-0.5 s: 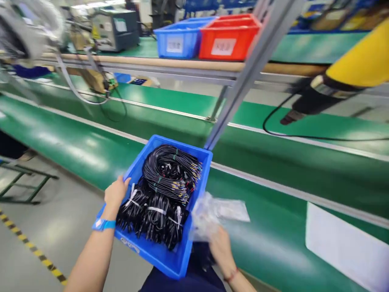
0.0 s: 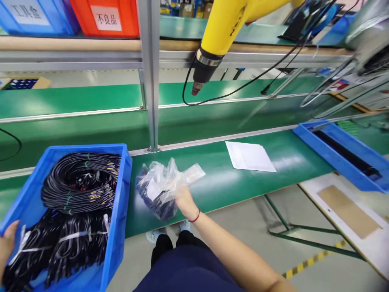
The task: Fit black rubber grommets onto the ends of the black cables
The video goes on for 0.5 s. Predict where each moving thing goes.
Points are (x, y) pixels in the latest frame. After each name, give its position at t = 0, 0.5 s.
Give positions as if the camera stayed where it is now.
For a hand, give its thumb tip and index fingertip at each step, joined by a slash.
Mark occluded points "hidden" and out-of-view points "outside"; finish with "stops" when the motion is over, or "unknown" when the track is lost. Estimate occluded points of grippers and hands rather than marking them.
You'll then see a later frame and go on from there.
clear bag of black rubber grommets: (159, 191) (200, 159)
blue bin of black cables: (111, 218) (82, 213)
black cable bundle with green ties: (116, 179) (95, 179)
right hand: (169, 182)/(163, 184) (202, 167)/(198, 164)

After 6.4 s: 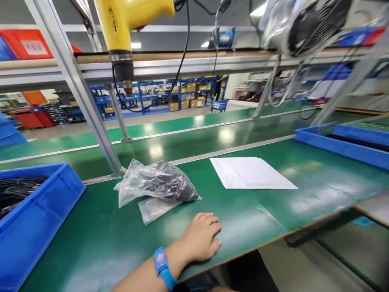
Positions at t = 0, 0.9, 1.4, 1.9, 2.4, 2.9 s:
clear bag of black rubber grommets: (159, 183) (159, 183) (159, 183) (175, 185) (183, 169) (184, 167)
white paper sheet: (252, 174) (313, 161) (276, 157) stops
left hand: (224, 245)/(224, 230) (216, 239)/(221, 227) (163, 210)/(146, 205) (169, 195)/(172, 194) (186, 189)/(179, 175) (170, 171)/(171, 172)
right hand: (202, 272)/(199, 260) (260, 155)/(269, 156) (239, 161)/(236, 151) (194, 208)/(187, 181) (205, 158)/(200, 151) (189, 172)/(192, 165)

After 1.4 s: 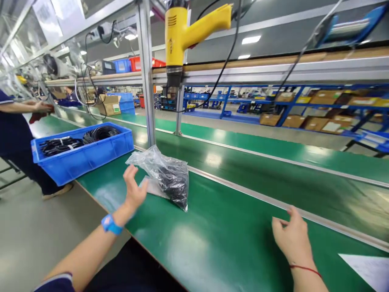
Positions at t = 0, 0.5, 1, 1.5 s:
clear bag of black rubber grommets: (165, 175) (173, 179) (182, 170) (193, 173)
left hand: (145, 180)/(136, 168) (161, 180)/(164, 180) (172, 184)/(178, 172) (179, 167)/(179, 168)
right hand: (275, 216)/(287, 204) (176, 206)/(186, 184) (217, 177)/(219, 169) (196, 180)/(205, 177)

